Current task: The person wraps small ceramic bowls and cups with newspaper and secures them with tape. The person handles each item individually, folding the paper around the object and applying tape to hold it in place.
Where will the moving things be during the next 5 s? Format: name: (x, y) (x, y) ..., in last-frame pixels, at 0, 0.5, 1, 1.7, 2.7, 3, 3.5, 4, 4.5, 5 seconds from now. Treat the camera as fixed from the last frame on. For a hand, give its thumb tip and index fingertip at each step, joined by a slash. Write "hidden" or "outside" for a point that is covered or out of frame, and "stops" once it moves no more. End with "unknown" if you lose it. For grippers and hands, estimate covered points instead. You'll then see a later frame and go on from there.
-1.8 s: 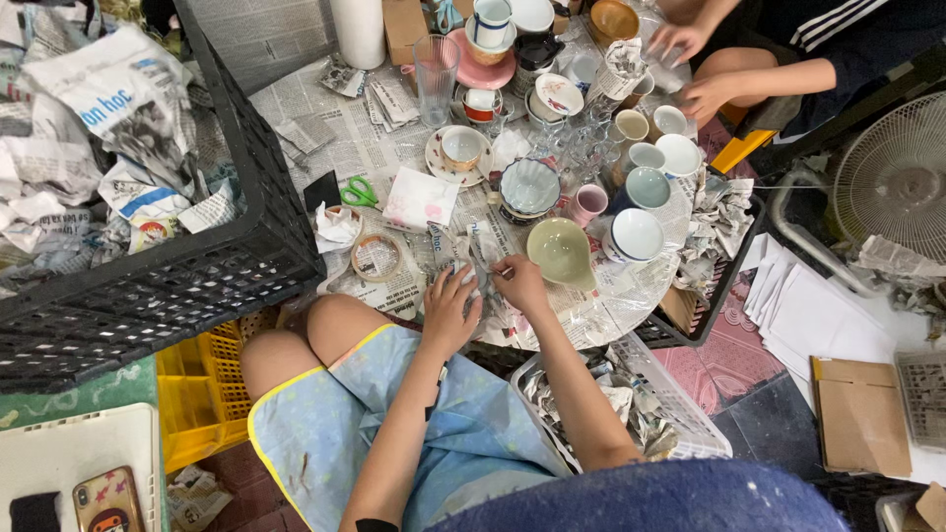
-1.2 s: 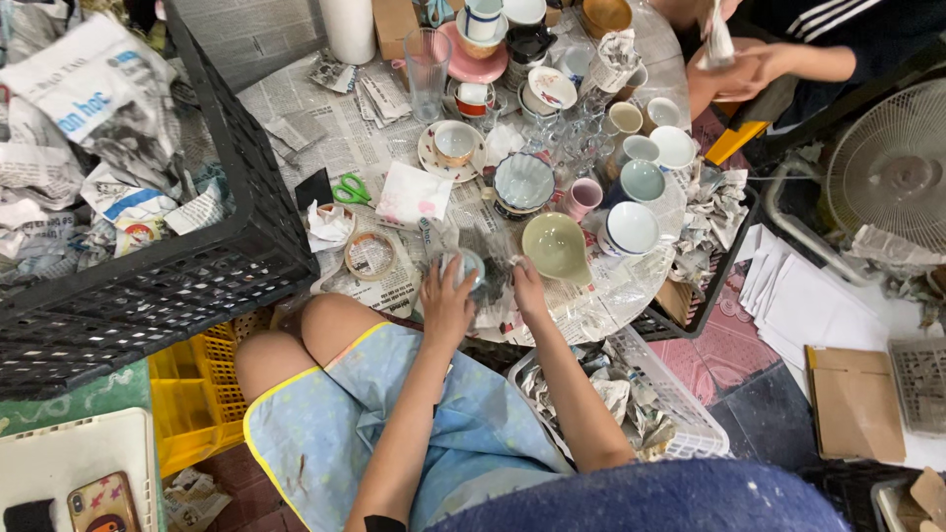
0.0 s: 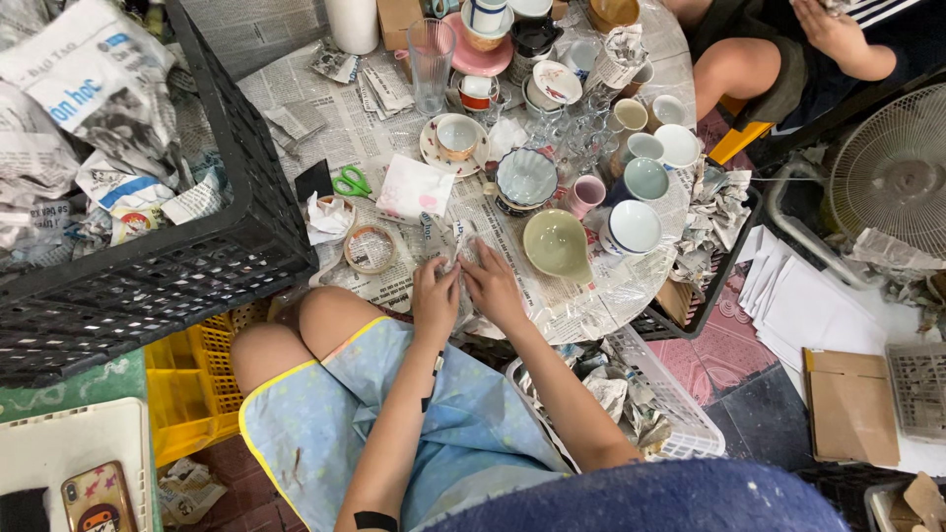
left hand: (456, 282)/(459, 264) (457, 280)/(444, 246) (453, 278)/(437, 253) (459, 281)/(439, 254) (454, 283)/(449, 262) (466, 287)/(459, 269) (434, 279)/(420, 268) (457, 308)/(445, 295) (435, 286)/(438, 283) (437, 281)/(440, 279)
right hand: (466, 276)/(462, 257) (464, 273)/(464, 249) (474, 284)/(471, 259) (476, 286)/(469, 269) (478, 296)/(462, 271) (472, 289)/(467, 264) (474, 283)/(461, 266) (472, 288)/(459, 269) (461, 313)/(455, 268) (485, 310)/(455, 266)

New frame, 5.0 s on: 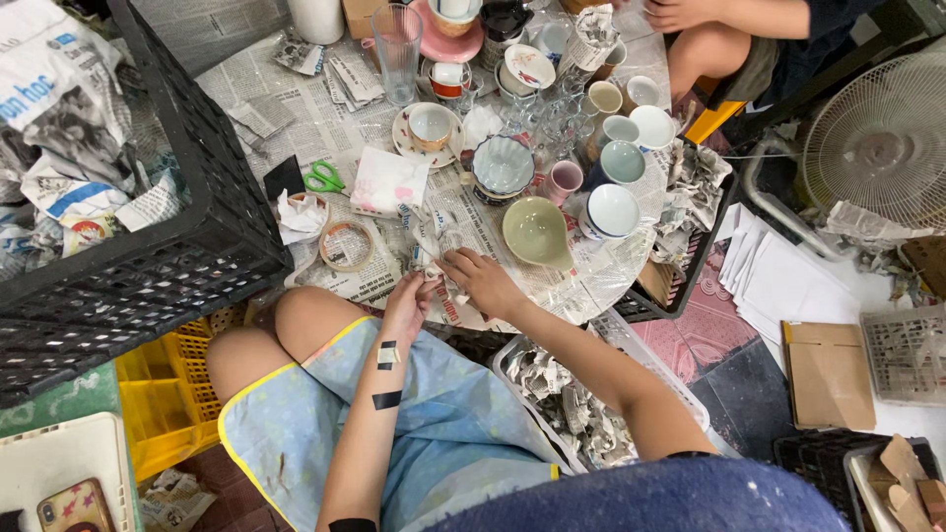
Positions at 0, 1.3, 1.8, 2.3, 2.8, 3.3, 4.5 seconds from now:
newspaper wrapping sheet: (438, 266) (449, 260) (448, 259) (448, 256) (446, 250) (444, 253) (424, 245)
left hand: (419, 275)/(422, 273) (448, 277)/(442, 262) (445, 287)/(441, 264) (444, 284)/(437, 259) (453, 281)/(438, 263) (446, 276)/(437, 264) (435, 264)/(399, 240)
right hand: (468, 302)/(436, 259) (479, 276)/(480, 257) (472, 282)/(471, 279) (462, 283)/(470, 278) (456, 279)/(462, 261) (462, 272)/(461, 265) (443, 269)/(439, 238)

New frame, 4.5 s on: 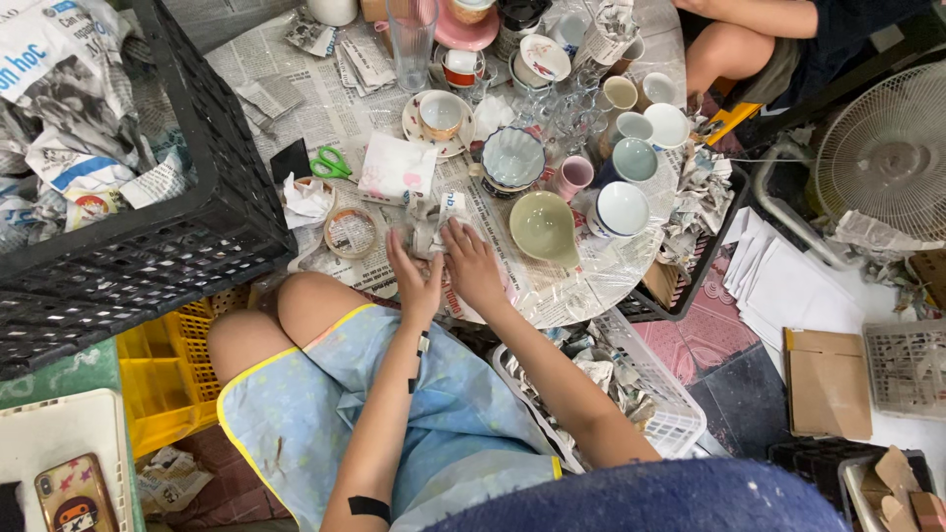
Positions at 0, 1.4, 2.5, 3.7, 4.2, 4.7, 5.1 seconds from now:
roll of masking tape: (350, 232) (350, 232) (401, 240) (400, 241) (390, 259) (394, 263) (398, 259)
left hand: (440, 255)/(404, 230) (456, 269)/(432, 245) (422, 263)/(416, 238) (396, 245)/(394, 241) (401, 257)/(396, 250) (408, 263)/(399, 247) (405, 257)/(406, 238)
right hand: (447, 261)/(445, 229) (444, 213)/(434, 204) (428, 228)/(423, 228) (419, 237)/(422, 217) (413, 261)/(408, 226) (415, 254)/(413, 244) (420, 250)/(416, 241)

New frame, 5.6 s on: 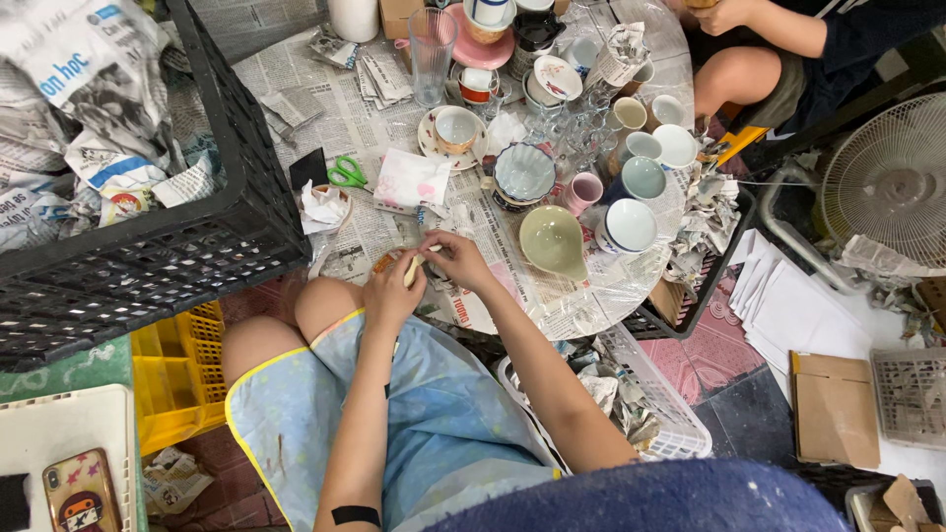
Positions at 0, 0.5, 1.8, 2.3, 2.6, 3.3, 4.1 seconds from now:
newspaper wrapping sheet: (432, 245) (432, 245) (442, 239) (449, 247) stops
roll of masking tape: (401, 269) (402, 273) (384, 257) stops
left hand: (420, 268)/(417, 251) (419, 260)/(414, 258) (456, 271)/(450, 247) (452, 272)/(444, 242) (455, 271)/(434, 240) (454, 269)/(446, 252) (444, 272)/(438, 248)
right hand: (424, 255)/(424, 250) (425, 257)/(422, 251) (469, 223)/(467, 212) (474, 227)/(486, 215) (451, 242)/(466, 235) (456, 238)/(479, 235) (455, 306)/(453, 265)

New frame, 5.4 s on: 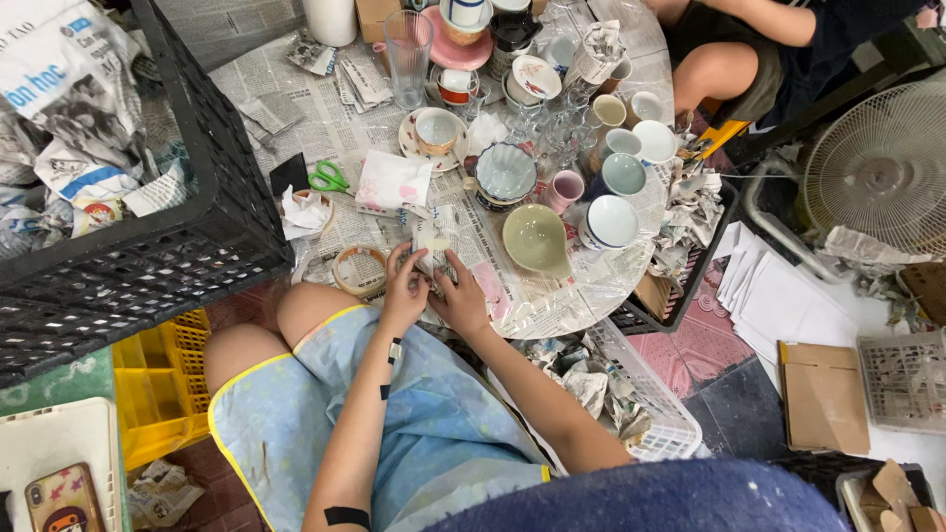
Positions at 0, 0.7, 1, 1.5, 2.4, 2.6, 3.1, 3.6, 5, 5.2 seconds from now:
newspaper wrapping sheet: (435, 244) (435, 244) (435, 246) (434, 250) (445, 256) (445, 261) (443, 270) (448, 273) (459, 263) (461, 261)
left hand: (421, 279)/(425, 251) (432, 272)/(427, 253) (432, 269)/(428, 255) (427, 264)/(407, 251) (419, 266)/(416, 265) (428, 271)/(425, 273) (438, 282)/(441, 286) (438, 284)/(431, 264) (439, 283)/(432, 276) (437, 285)/(431, 279)
right hand: (432, 296)/(438, 272) (440, 293)/(443, 277) (439, 286)/(452, 245) (443, 297)/(460, 244) (457, 287)/(469, 247) (459, 291)/(463, 242) (448, 284)/(443, 261) (444, 275)/(448, 259) (449, 288)/(444, 265) (447, 288)/(443, 267)

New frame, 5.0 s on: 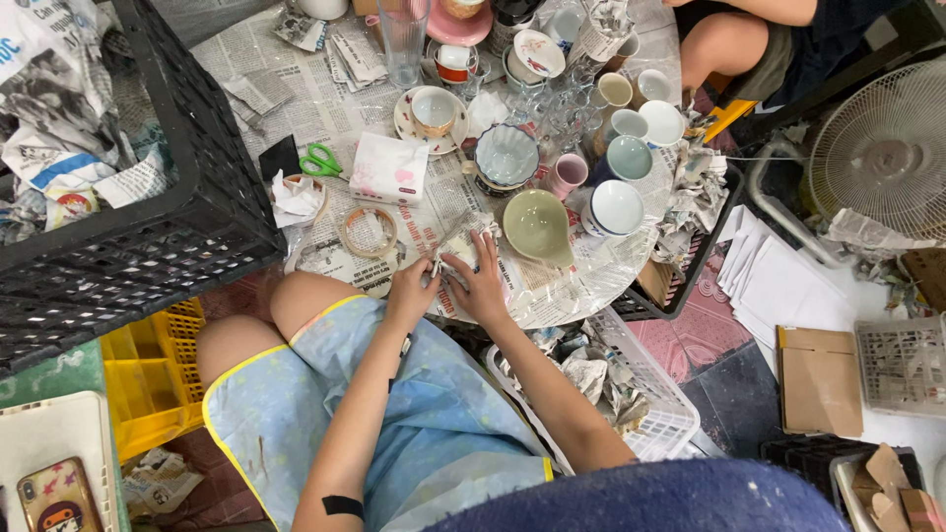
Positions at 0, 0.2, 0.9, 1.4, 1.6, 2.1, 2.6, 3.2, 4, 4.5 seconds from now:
roll of masking tape: (368, 231) (368, 231) (368, 231) (368, 231) (368, 231) (395, 271) (431, 307) (366, 300) (308, 370) (335, 355)
left hand: (438, 274)/(431, 268) (437, 277)/(431, 270) (434, 276)/(434, 266) (440, 272)/(436, 260) (401, 262)/(400, 247) (400, 274)/(402, 262) (441, 319)/(435, 286) (409, 302)/(397, 301) (435, 329)/(430, 327) (419, 321)/(415, 312)
right hand: (449, 280)/(444, 257) (447, 281)/(444, 259) (446, 287)/(441, 259) (449, 286)/(442, 260) (451, 286)/(443, 261) (437, 305)/(444, 265) (446, 299)/(447, 284) (435, 318)/(432, 307) (438, 322)/(431, 303) (427, 325)/(430, 315)

